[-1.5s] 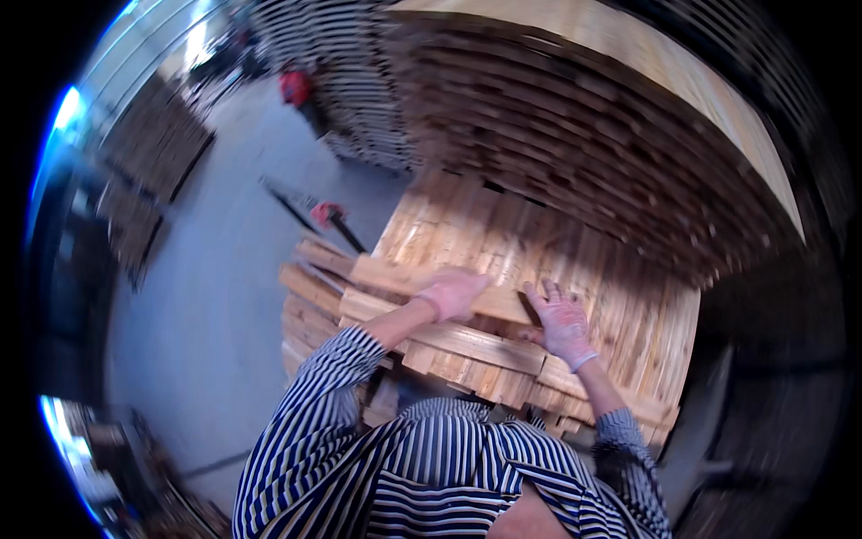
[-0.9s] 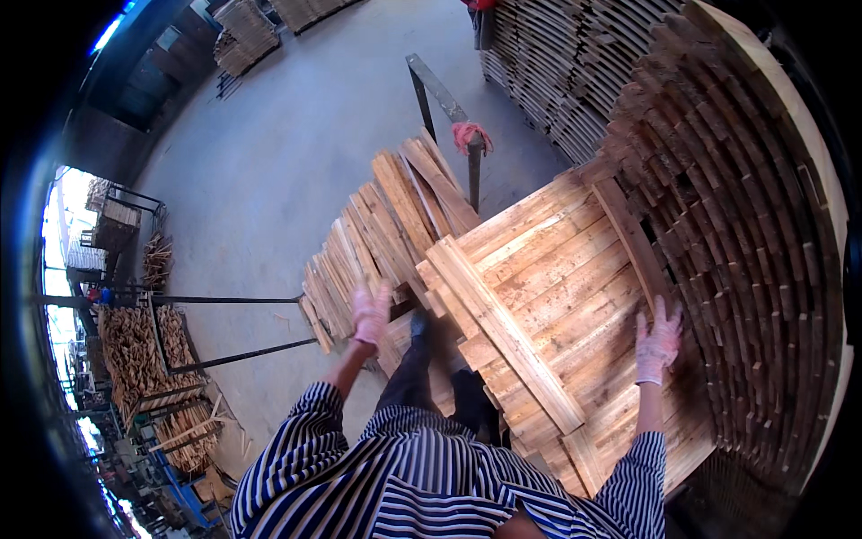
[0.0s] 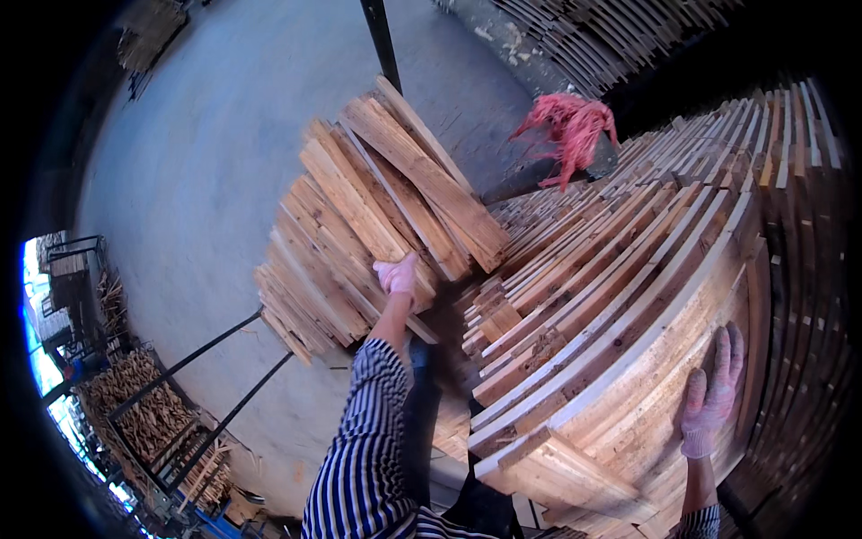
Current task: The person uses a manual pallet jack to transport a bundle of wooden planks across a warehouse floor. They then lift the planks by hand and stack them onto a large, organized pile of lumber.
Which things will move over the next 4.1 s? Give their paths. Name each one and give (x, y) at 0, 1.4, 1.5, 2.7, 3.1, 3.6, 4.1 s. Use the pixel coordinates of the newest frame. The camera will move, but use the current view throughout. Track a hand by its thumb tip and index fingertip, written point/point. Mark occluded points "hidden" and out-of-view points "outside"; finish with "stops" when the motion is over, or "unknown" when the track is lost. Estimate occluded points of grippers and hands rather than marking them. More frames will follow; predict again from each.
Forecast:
short wooden plank: hidden (685, 456) (679, 449) (719, 428) (727, 416) stops
long pale wooden plank: (366, 216) (671, 459) (664, 465) (654, 466) (676, 467) (692, 510) (689, 538)
left hand: (412, 252)/(382, 263) (615, 462)/(677, 411) (630, 455)/(685, 406) (679, 448)/(714, 403) (647, 469)/(693, 441) outside/(674, 532) (372, 433)/(354, 411)
right hand: (698, 370)/(727, 329) (694, 494)/(718, 473) (693, 490)/(716, 469) (724, 458)/(742, 440) (685, 504)/(720, 489) (686, 509)/(702, 501) outside/(514, 522)

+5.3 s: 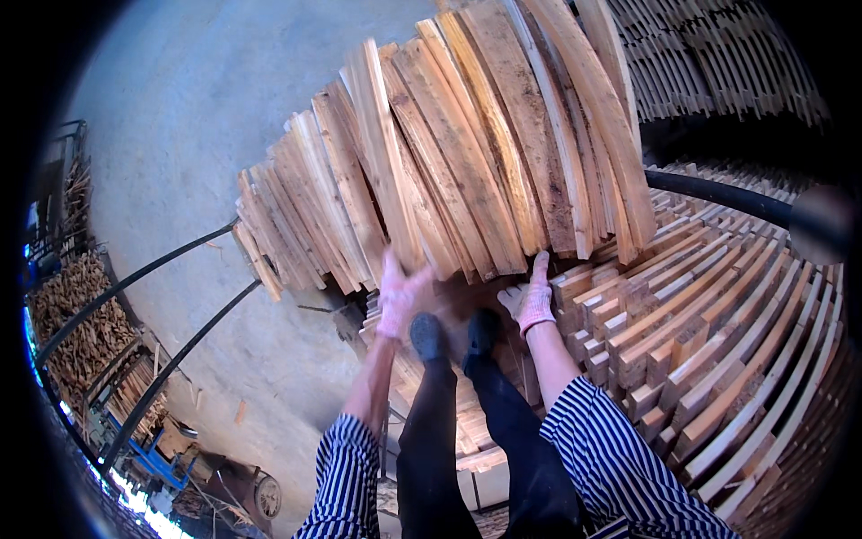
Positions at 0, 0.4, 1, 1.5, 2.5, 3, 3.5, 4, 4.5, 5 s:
bundle of wooden planks: (431, 168) (420, 167) (382, 180) (417, 288) hidden hidden (757, 479) (749, 481) (752, 451) (759, 438)
left hand: (432, 265)/(400, 243) (406, 217)/(391, 221) (357, 227)/(368, 228) (420, 336)/(431, 330) unknown
right hand: (545, 254)/(530, 275) (489, 262)/(494, 267) (418, 239)/(422, 231) (455, 282)/(436, 284) unknown

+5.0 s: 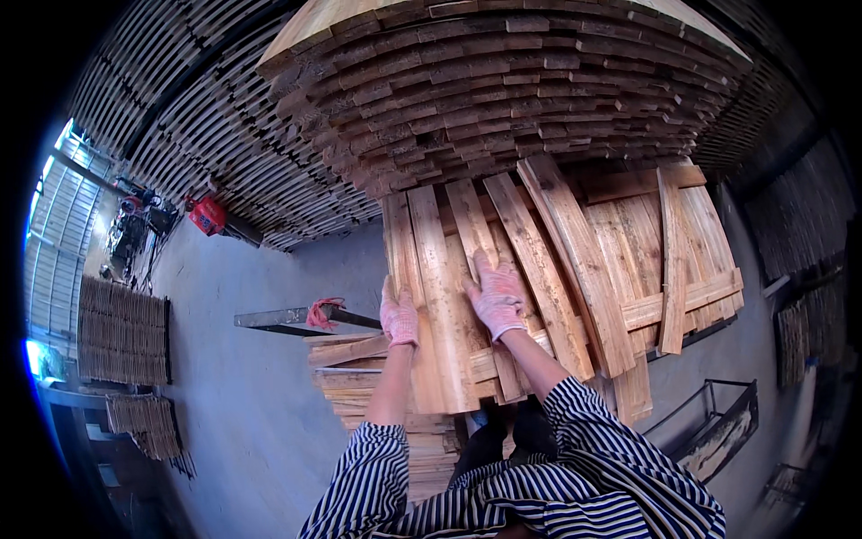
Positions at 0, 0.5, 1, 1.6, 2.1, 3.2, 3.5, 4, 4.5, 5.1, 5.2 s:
long pale wooden plank: (673, 263) (673, 263) (673, 263) (673, 263) (673, 263) (599, 266) (564, 305) hidden hidden hidden hidden
bundle of wooden planks: (492, 283) (487, 286) (495, 287) (484, 288) (511, 278) (483, 304) (483, 304) hidden hidden hidden hidden
left hand: (405, 288)/(389, 278) (405, 289)/(383, 271) (412, 281)/(391, 266) (404, 283)/(389, 273) (407, 281)/(393, 272) (340, 353)/(352, 351) (388, 465)/(395, 476) (432, 455)/(438, 456) (421, 411)/(427, 428) (416, 430)/(422, 428) (413, 429)/(418, 424)
right hand: (464, 281)/(480, 248) (494, 274)/(510, 251) (574, 268)/(591, 233) (544, 283)/(563, 250) (574, 267)/(582, 245) (594, 251)/(609, 226) (478, 470)/(457, 456) (450, 418)/(459, 404) (429, 388)/(451, 385) (429, 421)/(442, 407) (417, 424)/(429, 411)

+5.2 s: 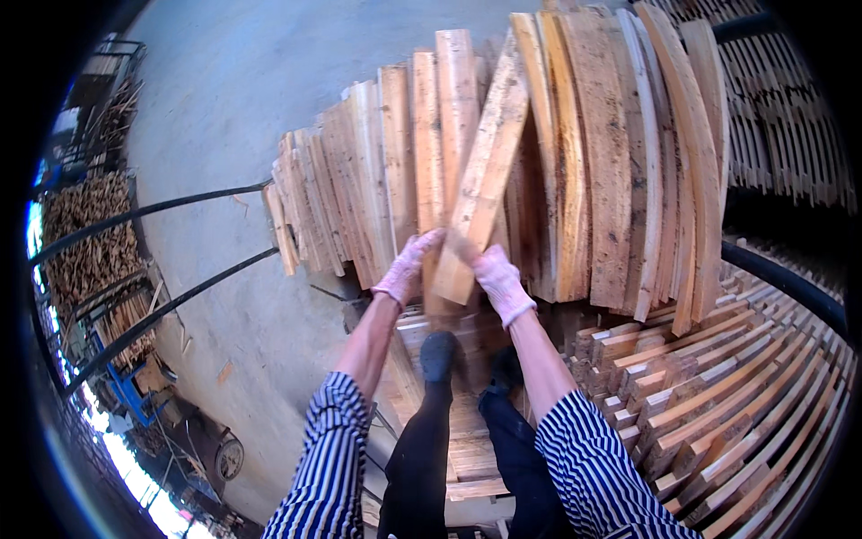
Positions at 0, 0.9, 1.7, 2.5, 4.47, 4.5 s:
bundle of wooden planks: (461, 182) (443, 349) hidden hidden hidden outside
left hand: (435, 232)/(444, 231) (420, 389)/(437, 375) outside unknown
right hand: (457, 249)/(479, 257) (475, 424)/(460, 371) outside unknown

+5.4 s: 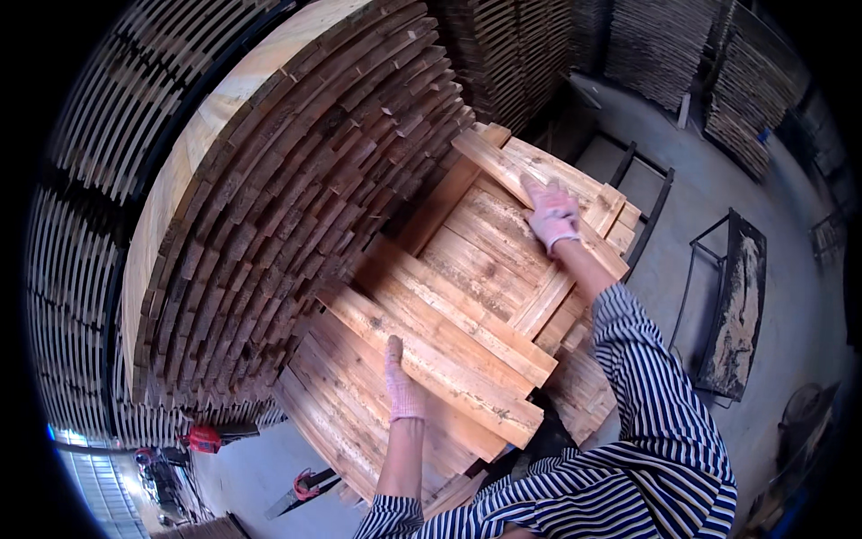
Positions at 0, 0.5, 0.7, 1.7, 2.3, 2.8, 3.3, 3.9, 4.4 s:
bundle of wooden planks: (438, 353) (438, 358) (438, 354) (462, 332) (478, 295) (490, 266) (483, 255) (512, 256) (501, 239)
left hand: (391, 340)/(402, 332) (392, 342)/(404, 338) (394, 340)/(402, 337) (409, 297)/(433, 287) (440, 234)/(469, 234) (454, 209)/(462, 218) (450, 196)/(471, 212) (530, 238)/(493, 198) (512, 261)/(474, 228)
right hand: (529, 209)/(530, 178) (481, 285)/(476, 281) (524, 213)/(529, 187) (490, 272)/(496, 237) (515, 211)/(507, 188) (505, 215)/(506, 190) (498, 227)/(501, 200) (534, 172)/(528, 161) (541, 163)/(541, 148)

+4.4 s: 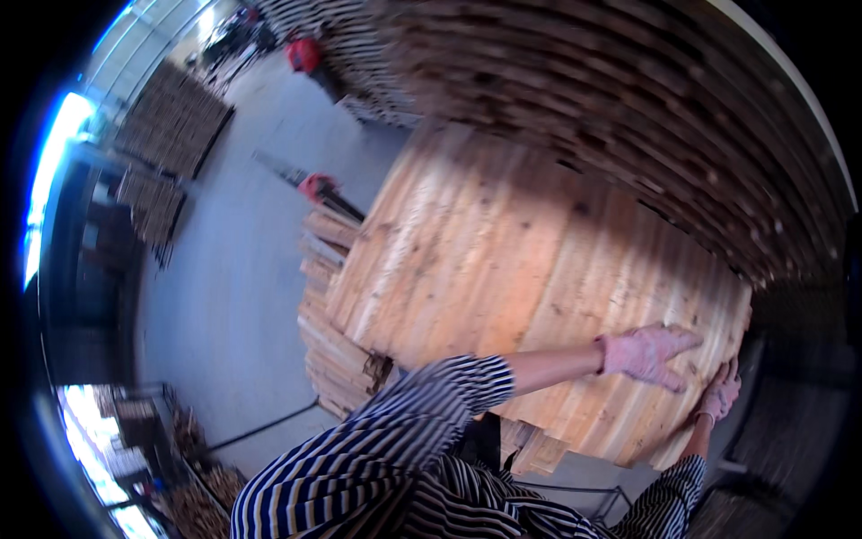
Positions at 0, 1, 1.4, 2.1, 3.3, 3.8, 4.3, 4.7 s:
bundle of long wooden planks: hidden (324, 243) (332, 244) (320, 265) (149, 171) (587, 277) (598, 353) (578, 345)
left hand: (680, 390)/(695, 335) (341, 345)/(348, 346) (352, 259)/(362, 259) (335, 285)/(350, 282) (230, 311)/(241, 241) (503, 281)/(537, 272) (580, 326)/(585, 317) (559, 304)/(568, 305)
right hand: (726, 364)/(736, 359) (310, 297)/(321, 285) (345, 226)/(359, 213) (316, 267)/(341, 253) (206, 286)/(228, 157) (545, 330)/(650, 290) (733, 396)/(743, 387) (729, 366)/(745, 352)

